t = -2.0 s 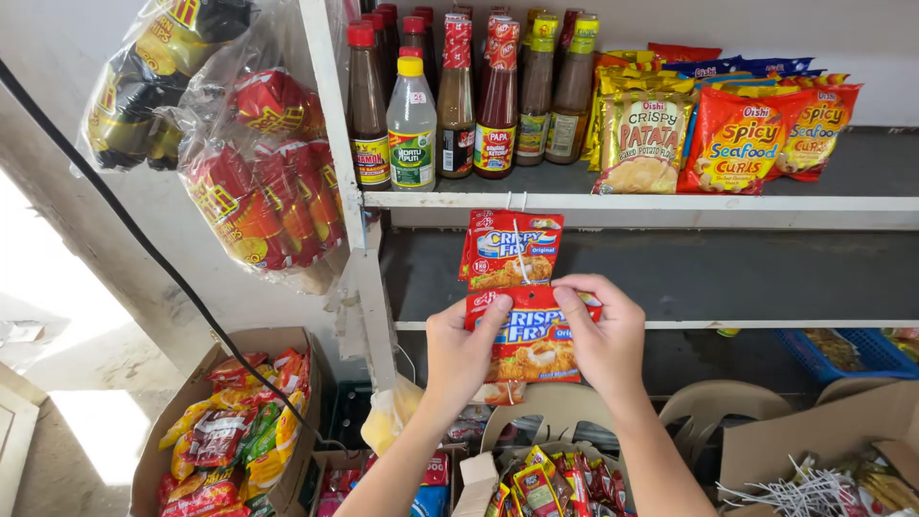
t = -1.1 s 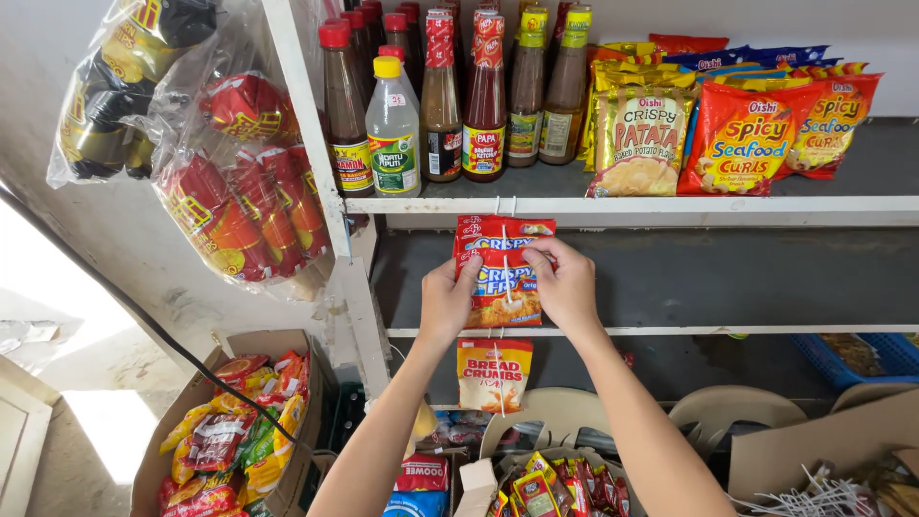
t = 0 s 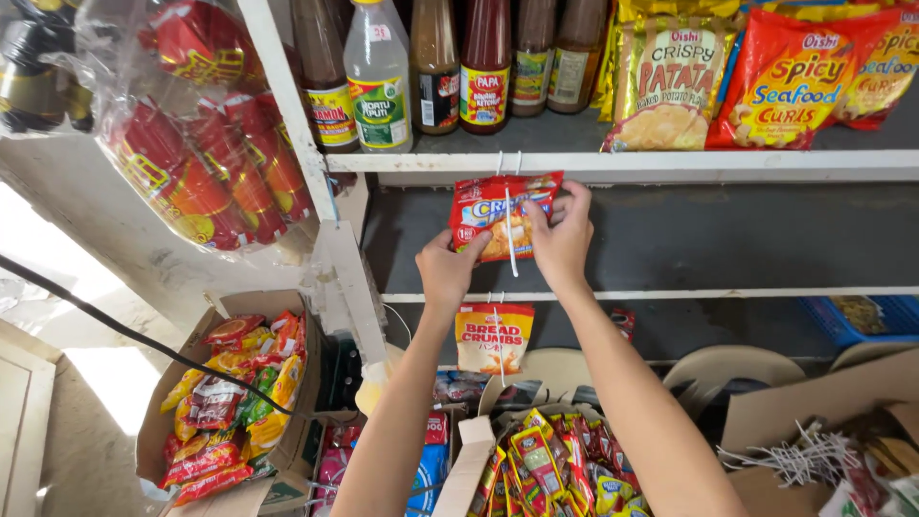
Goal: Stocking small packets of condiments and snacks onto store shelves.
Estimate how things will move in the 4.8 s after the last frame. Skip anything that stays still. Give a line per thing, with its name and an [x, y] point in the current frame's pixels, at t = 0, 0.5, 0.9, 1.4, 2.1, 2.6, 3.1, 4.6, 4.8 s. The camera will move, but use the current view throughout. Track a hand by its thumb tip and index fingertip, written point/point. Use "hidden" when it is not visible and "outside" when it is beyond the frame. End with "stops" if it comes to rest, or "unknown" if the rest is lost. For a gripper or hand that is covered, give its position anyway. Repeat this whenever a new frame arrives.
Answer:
red Crispy Fry packet: hidden hidden hidden hidden [570, 452] [584, 447] [576, 434] [517, 358] [517, 334]
left hand: [487, 233]/[474, 236] [466, 288]/[465, 286] [482, 346]/[488, 345] [570, 435]/[569, 429] [582, 435]/[570, 410] [597, 447]/[581, 403] [572, 423]/[569, 396] [473, 343]/[471, 341] [467, 312]/[469, 310]
right hand: [528, 202]/[562, 183] [543, 290]/[550, 264] [594, 404]/[590, 404] [599, 459]/[599, 462] [587, 440]/[585, 407] [591, 436]/[590, 427] [583, 410]/[586, 407] [544, 333]/[534, 322] [548, 308]/[541, 307]

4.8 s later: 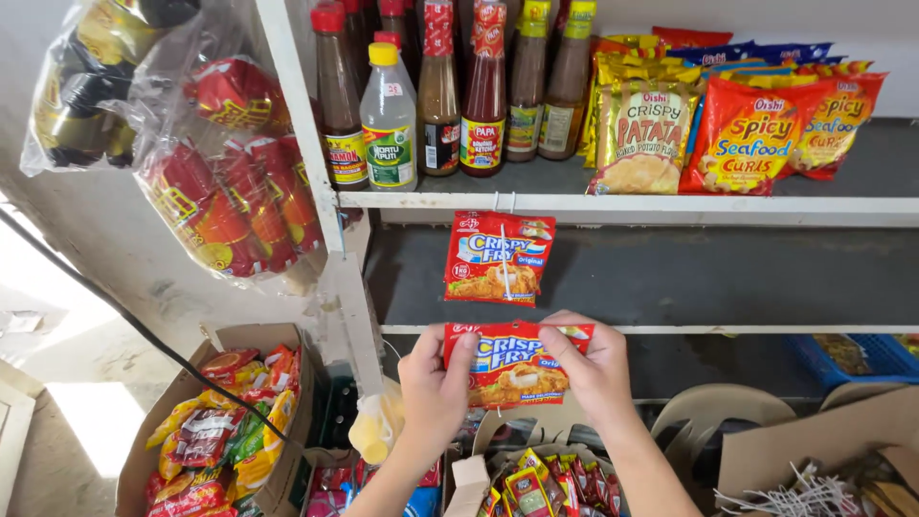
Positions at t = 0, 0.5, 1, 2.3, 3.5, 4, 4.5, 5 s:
red Crispy Fry packet: [514, 365] [523, 345] [514, 334] [508, 261] stops
red Crispy Fry packet: hidden hidden hidden hidden hidden [583, 503] [576, 513] [584, 482]
left hand: [470, 336]/[471, 335] [478, 304]/[478, 307] [471, 282]/[474, 298] [485, 255]/[462, 242] [476, 448]/[471, 446] [578, 509]/[577, 492] outside/[568, 516] [578, 504]/[567, 486]
right hand: [544, 335]/[538, 334] [555, 300]/[549, 309] [539, 285]/[534, 296] [537, 250]/[541, 244] [604, 507]/[601, 510] [591, 502]/[587, 476] [574, 488]/[574, 482] [598, 457]/[596, 457]

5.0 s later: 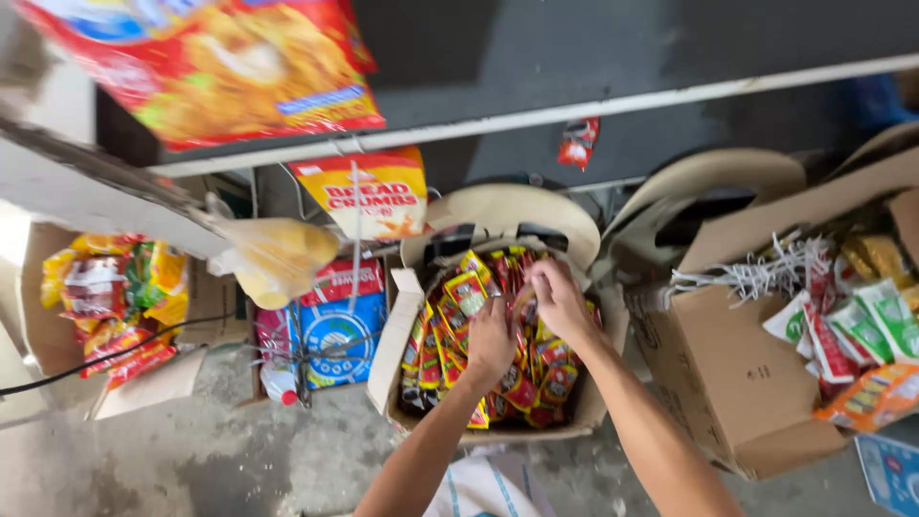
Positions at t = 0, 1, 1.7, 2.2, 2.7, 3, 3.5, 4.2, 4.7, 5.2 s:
red Crispy Fry packet: [520, 299] [393, 381] outside outside [17, 180] [78, 69] [118, 19] outside stops
left hand: [513, 317]/[503, 299] [388, 336]/[407, 319] outside/[57, 276] outside/[21, 183] outside outside outside [364, 228]/[360, 214] [471, 343]/[495, 330] [543, 368]/[512, 328]
right hand: [536, 274]/[534, 273] [469, 296]/[484, 245] [153, 269]/[172, 230] [133, 137]/[175, 98] outside outside outside [512, 132]/[542, 116] [568, 249]/[578, 245] [545, 310]/[538, 271]

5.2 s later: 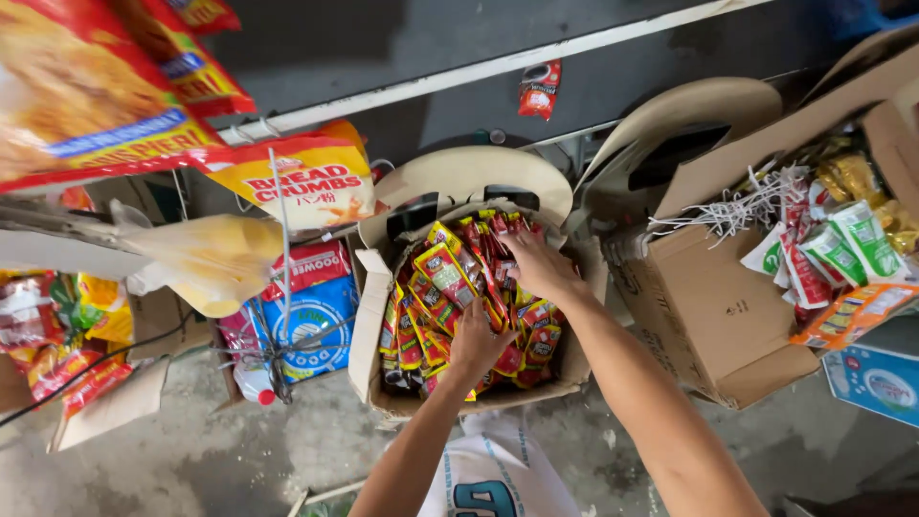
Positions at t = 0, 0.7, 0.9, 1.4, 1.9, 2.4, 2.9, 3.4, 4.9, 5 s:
red Crispy Fry packet: hidden [495, 293] [499, 291] [484, 273] [431, 356] outside hidden hidden outside outside
left hand: [513, 331]/[478, 294] [499, 322]/[498, 327] [490, 319]/[490, 321] [448, 275]/[445, 284] [366, 323]/[373, 322] outside unknown
right hand: [509, 272]/[498, 232] [502, 268]/[497, 269] [509, 261]/[508, 259] [526, 233]/[529, 234] [503, 251]/[509, 246] [101, 364]/[164, 360] unknown

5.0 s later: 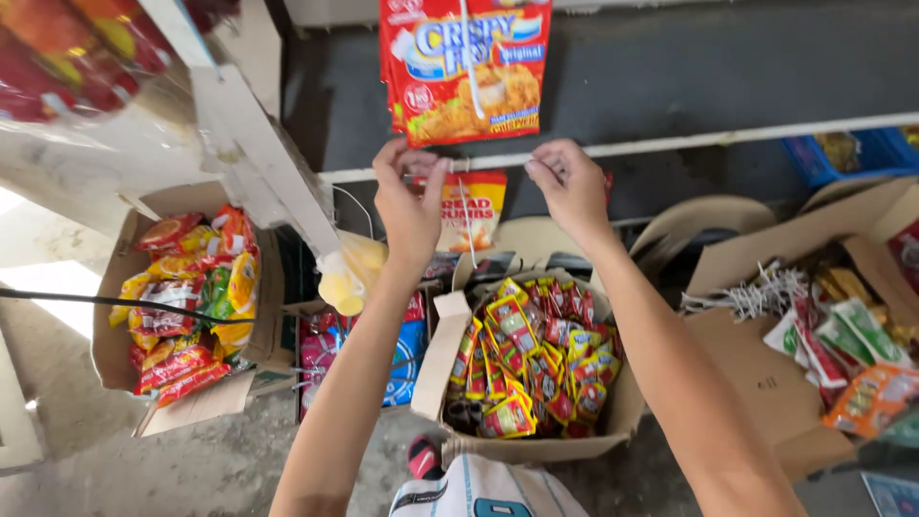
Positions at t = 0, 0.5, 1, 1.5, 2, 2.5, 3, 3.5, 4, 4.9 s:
red and yellow Datu Puti pouch: hidden hidden hidden hidden hidden hidden hidden hidden [537, 395] [581, 394]
left hand: [447, 161]/[404, 137] [472, 294]/[462, 286] [497, 352]/[492, 349] [518, 375]/[510, 370] [532, 378]/[508, 362] [536, 405]/[494, 373] [525, 409]/[512, 399] [528, 414]/[511, 403] [533, 411]/[511, 394] [581, 406]/[568, 378]
right hand: [529, 165]/[536, 157] [581, 298]/[582, 296] [576, 352]/[577, 350] [549, 375]/[550, 376] [537, 394]/[538, 363] [538, 412]/[534, 369] [529, 414]/[537, 373] [540, 411]/[531, 390] [535, 416]/[541, 381] [601, 369]/[596, 379]

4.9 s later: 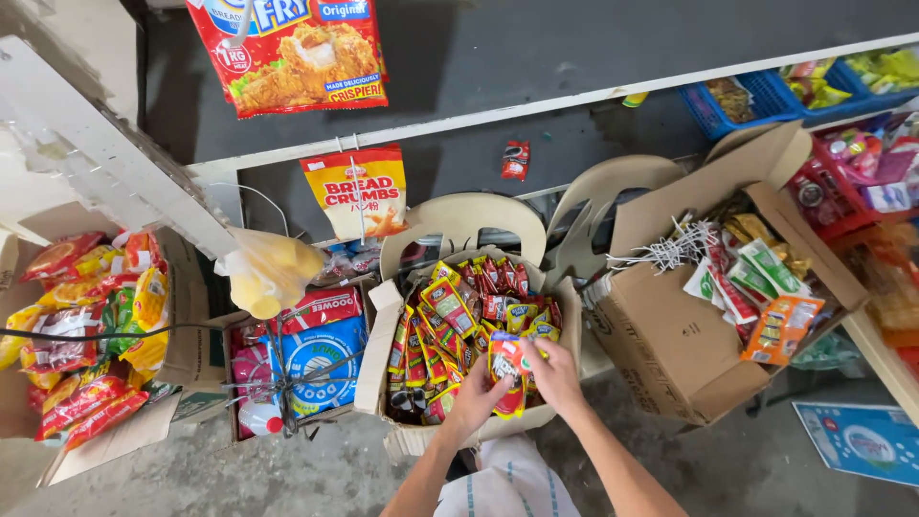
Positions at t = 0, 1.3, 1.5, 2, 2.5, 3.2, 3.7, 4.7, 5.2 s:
red and yellow Datu Puti pouch: [510, 371] [646, 281] [678, 276] [685, 273] [637, 280] [676, 223] [672, 121] [566, 26] [556, 4]
left hand: [510, 382]/[499, 358] [665, 303]/[630, 274] [703, 310]/[664, 266] [719, 321]/[685, 278] [656, 301]/[630, 271] [654, 210]/[660, 206] [663, 148]/[646, 132] [554, 44]/[551, 34] [544, 35]/[541, 12]
right hand: [523, 343]/[520, 353] [680, 249]/[676, 248] [704, 238]/[705, 235] [716, 241]/[708, 224] [654, 309]/[637, 274] [672, 272]/[668, 221] [660, 165]/[655, 131] [567, 47]/[564, 37] [563, 42]/[565, 23]

